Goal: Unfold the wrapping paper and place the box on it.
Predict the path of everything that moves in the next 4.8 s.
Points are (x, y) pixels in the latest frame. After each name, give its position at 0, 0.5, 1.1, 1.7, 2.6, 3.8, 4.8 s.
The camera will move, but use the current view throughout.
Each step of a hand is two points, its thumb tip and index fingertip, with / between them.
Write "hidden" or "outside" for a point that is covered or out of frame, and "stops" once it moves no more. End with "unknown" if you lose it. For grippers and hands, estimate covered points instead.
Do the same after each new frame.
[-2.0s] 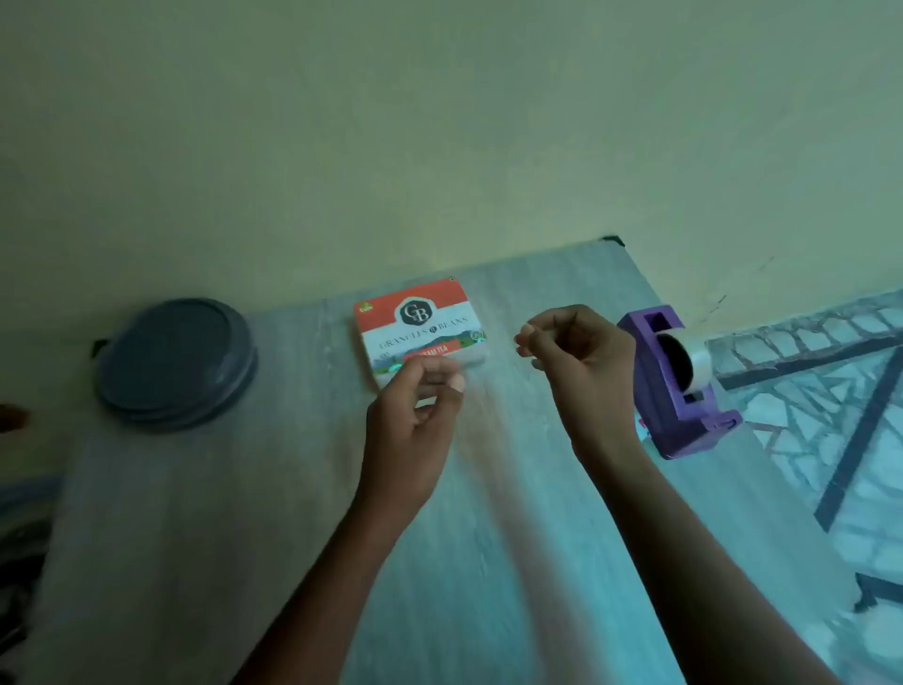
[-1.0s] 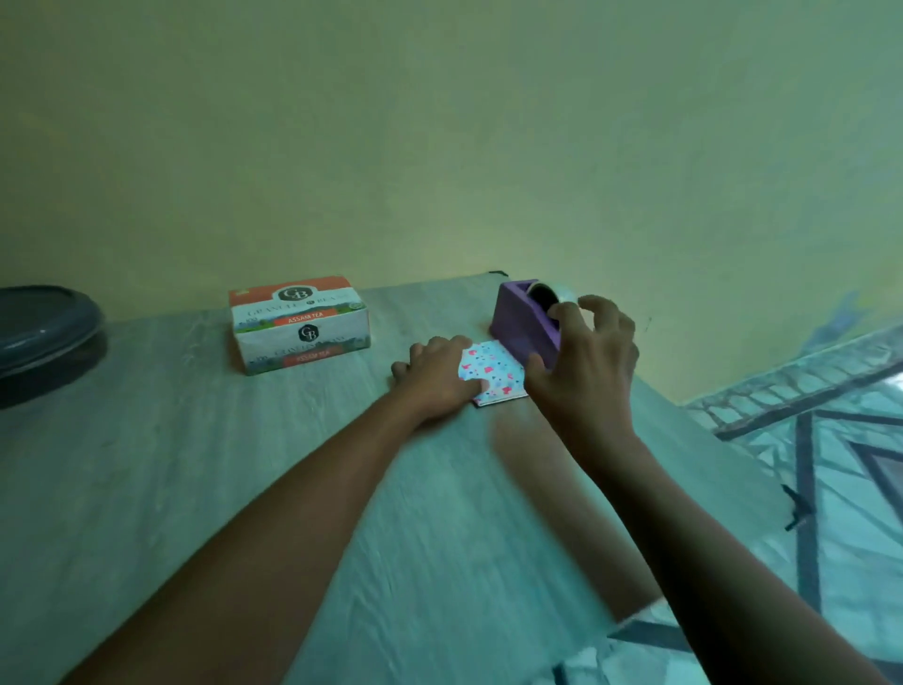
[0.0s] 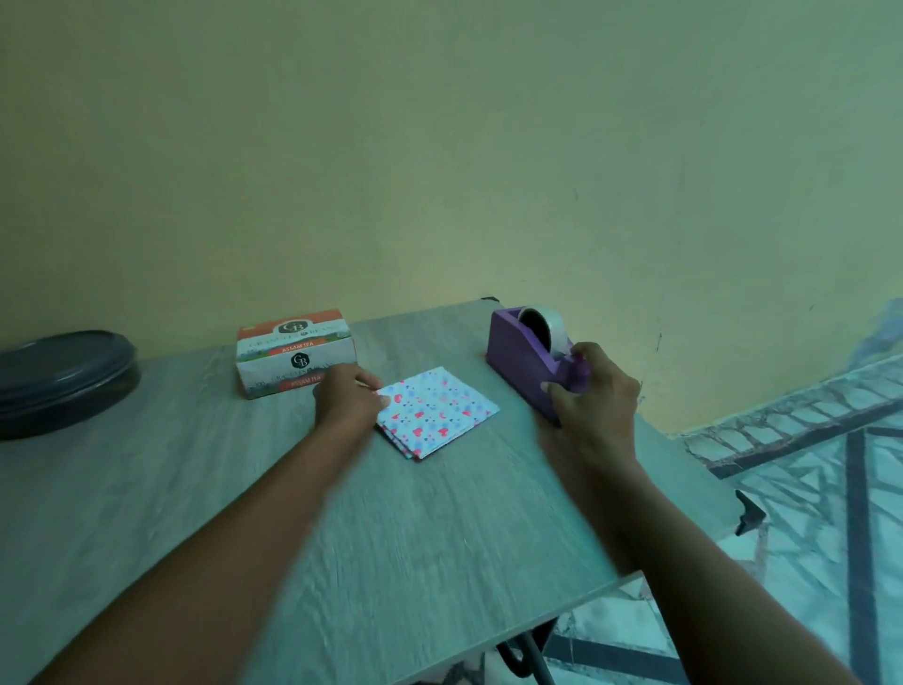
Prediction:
heart-patterned wrapping paper: (430, 412) (384, 434) (194, 480) (194, 474) (170, 523) (126, 464) (154, 454)
left hand: (385, 401)/(380, 390) (345, 411)/(341, 400) (198, 451)/(201, 432) (238, 486)/(232, 433) (274, 467)/(263, 431) (207, 422)/(167, 482) (267, 469)/(254, 479)
right hand: (551, 388)/(568, 366) (542, 394)/(553, 356) (310, 439)/(320, 409) (325, 419)/(333, 415) (313, 427)/(318, 434) (321, 401)/(324, 409) (377, 371)/(372, 408)

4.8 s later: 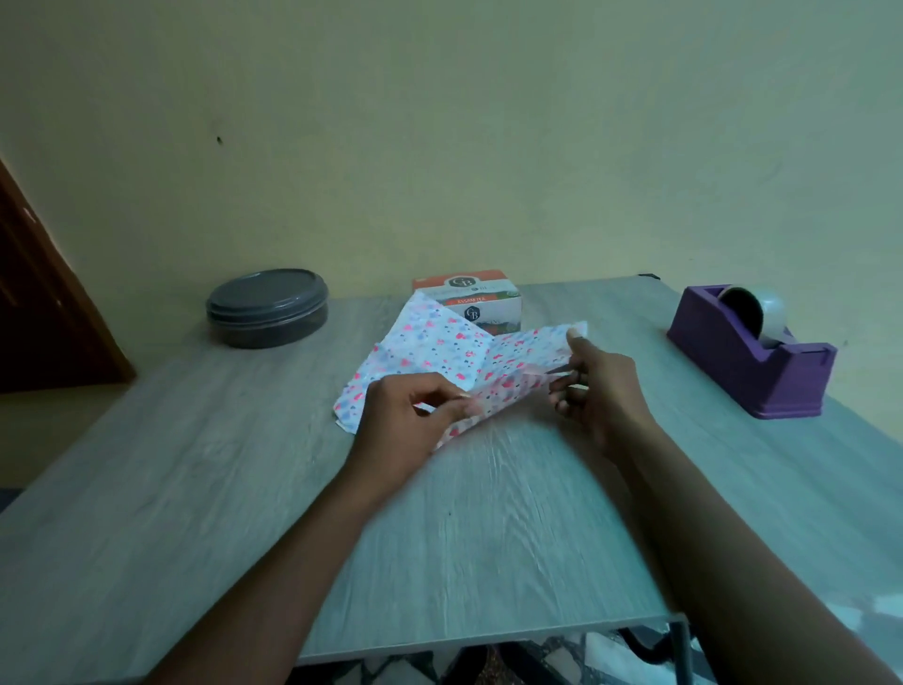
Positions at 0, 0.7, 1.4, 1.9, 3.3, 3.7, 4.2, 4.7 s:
heart-patterned wrapping paper: (459, 363) (490, 372) (552, 479) (567, 484) (549, 464) (542, 468) (506, 458) (495, 443)
orange and white tea box: (471, 299) (471, 299) (471, 299) (471, 299) (466, 305) (452, 291) (469, 245) (485, 294)
left hand: (474, 405)/(466, 411) (400, 274)/(420, 236) (486, 356)/(491, 343) (483, 400)/(460, 327) (453, 334)/(442, 282) (449, 314)/(400, 262) (466, 274)/(403, 203) (478, 321)/(418, 261)
right hand: (569, 330)/(561, 366) (610, 436)/(590, 427) (629, 485)/(625, 469) (642, 532)/(583, 379) (533, 420)/(512, 371) (522, 415)/(510, 366) (506, 398)/(503, 343) (510, 372)/(518, 347)

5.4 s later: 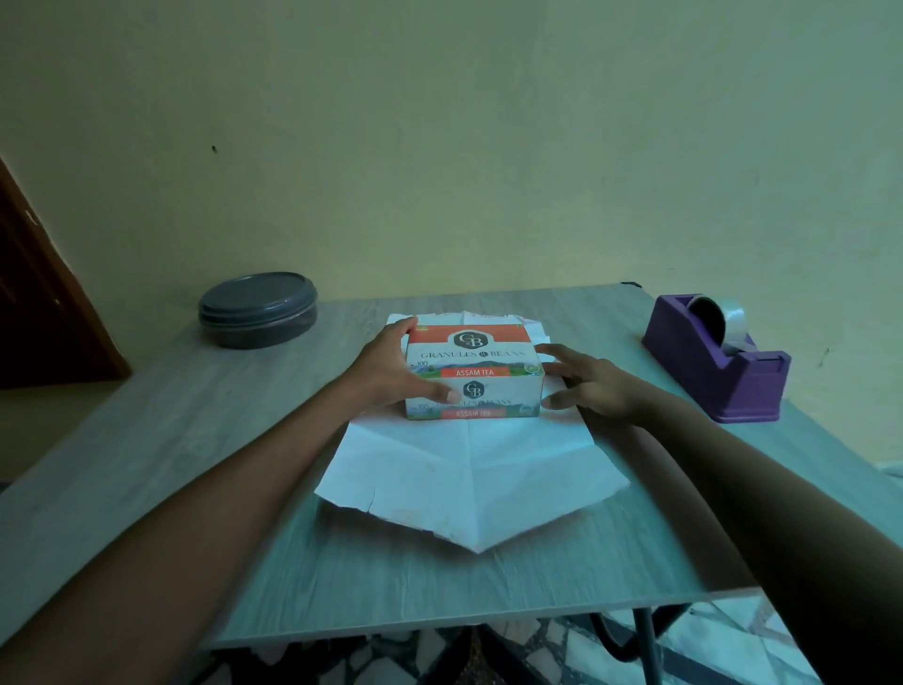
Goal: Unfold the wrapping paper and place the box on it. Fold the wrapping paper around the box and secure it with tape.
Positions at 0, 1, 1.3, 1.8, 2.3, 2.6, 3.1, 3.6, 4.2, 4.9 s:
orange and white tea box: (473, 371) (465, 375) (463, 375) (466, 383) (466, 383) (466, 383) (466, 383) (466, 383) (461, 391) (468, 390)
left hand: (454, 399)/(420, 324) (448, 402)/(413, 328) (443, 375)/(423, 336) (392, 333)/(372, 327) (395, 309)/(390, 304) (395, 280)/(390, 272) (377, 296)/(374, 288) (369, 398)/(365, 401) (417, 384)/(401, 382) (449, 386)/(452, 362)
right hand: (546, 408)/(532, 349) (522, 408)/(520, 355) (531, 382)/(533, 351) (530, 333)/(548, 319) (530, 321)/(557, 291) (533, 286)/(539, 295) (560, 281)/(555, 280) (563, 396)/(558, 392) (506, 386)/(496, 359) (505, 385)/(503, 379)

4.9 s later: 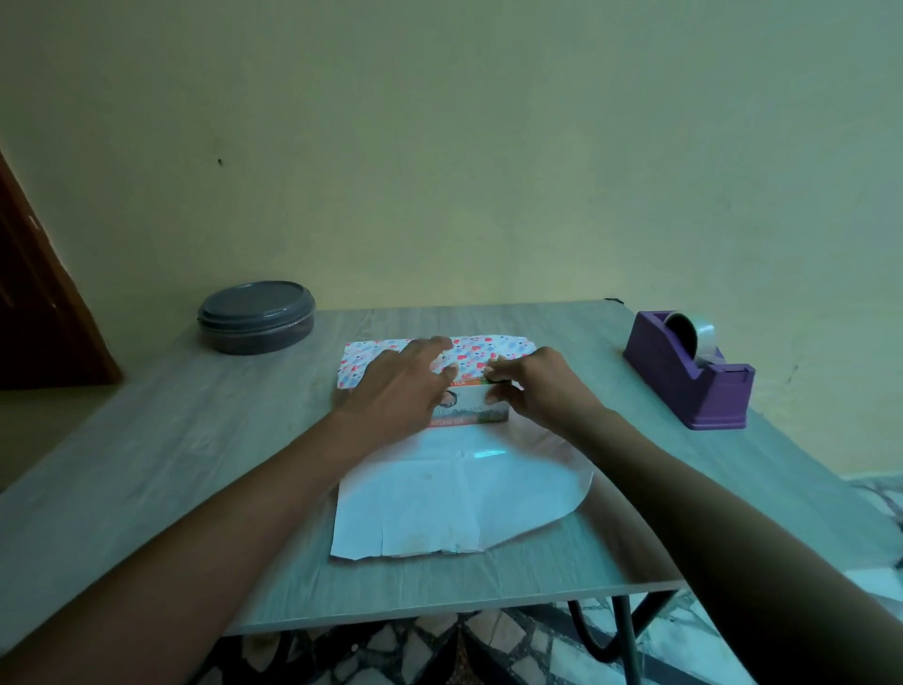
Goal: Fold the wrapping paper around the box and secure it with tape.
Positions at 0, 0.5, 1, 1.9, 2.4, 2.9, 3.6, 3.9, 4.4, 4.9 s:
purple tape dispenser: (687, 369) (687, 369) (687, 369) (687, 369) (687, 369) (685, 369) (647, 380) stops
left hand: (445, 391)/(447, 368) (450, 386)/(439, 381) (420, 408)/(441, 376) (418, 407)/(443, 376) (416, 400)/(445, 392) (428, 399)/(443, 397) stops
right hand: (496, 390)/(495, 386) (501, 394)/(491, 373) (497, 398)/(490, 360) (507, 396)/(498, 365) (592, 376)/(594, 366) (695, 366)/(728, 378) (655, 377)/(690, 370) (640, 364)/(675, 372) (643, 363)/(703, 370) (699, 365)/(707, 399)

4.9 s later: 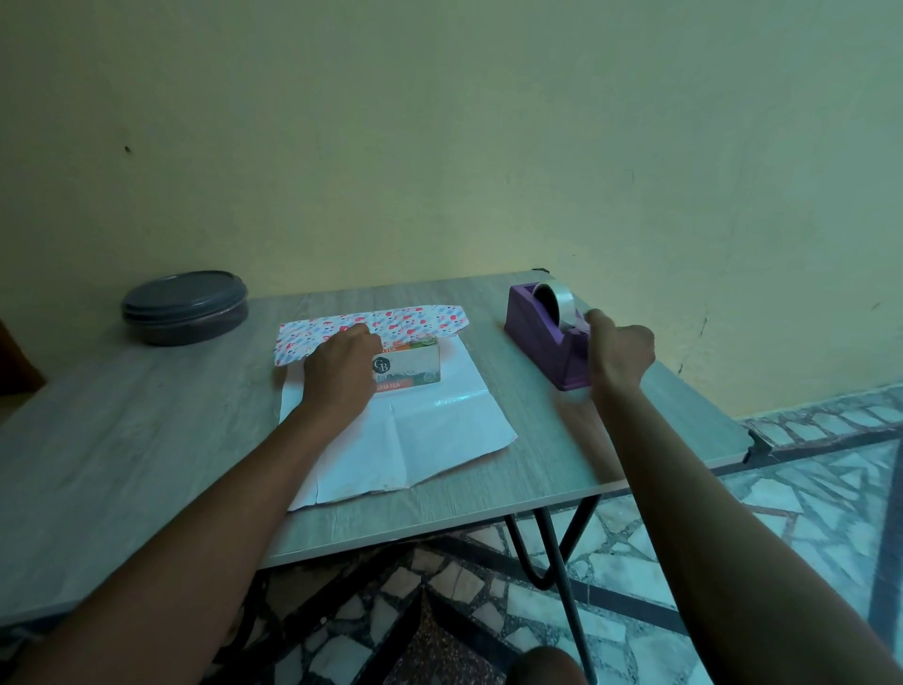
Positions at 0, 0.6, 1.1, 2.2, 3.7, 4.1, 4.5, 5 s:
heart-patterned wrapping paper: (392, 410) (392, 409) (393, 409) (374, 410) (376, 409) (377, 409) (390, 410) (389, 411)
orange and white tea box: (401, 363) (400, 363) (400, 364) (379, 369) (380, 369) (382, 368) (392, 365) (393, 366)
right hand: (590, 316)/(598, 345) (586, 348)/(582, 347) (568, 349)/(560, 348) (390, 350)/(441, 319) (397, 354)/(388, 346) (411, 343)/(410, 330) (559, 327)/(588, 315) (549, 333)/(574, 334)

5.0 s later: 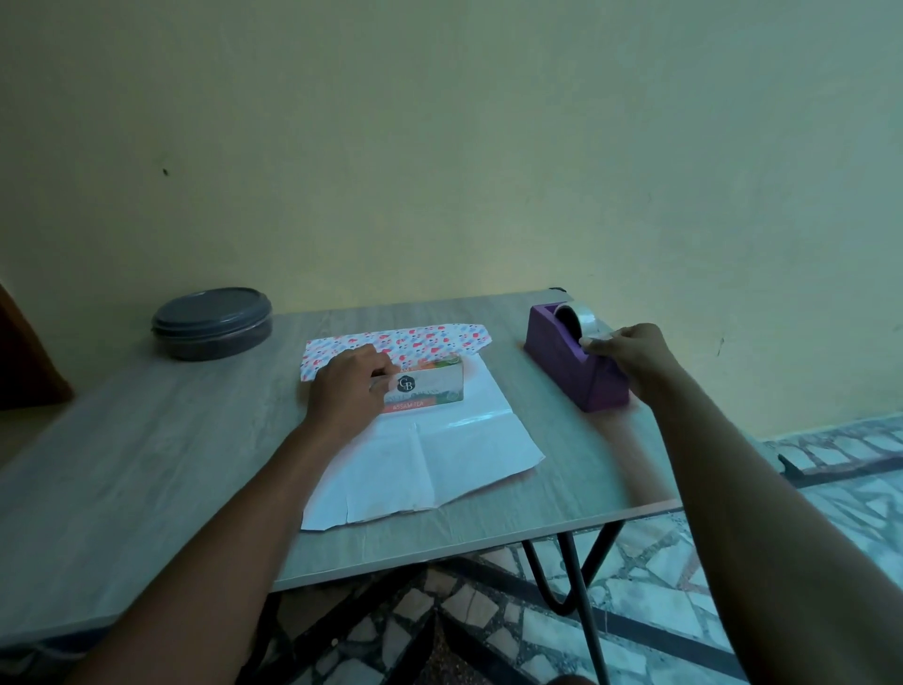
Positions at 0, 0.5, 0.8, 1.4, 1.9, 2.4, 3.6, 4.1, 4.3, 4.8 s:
right hand: (575, 353)/(599, 353) (586, 330)/(600, 348) (608, 336)/(606, 342) (612, 360)/(622, 361) (619, 383)/(618, 362) (575, 379)/(642, 361) (459, 355)/(494, 337) (452, 356)/(485, 356) (460, 375)/(504, 364) (477, 371)/(462, 373)

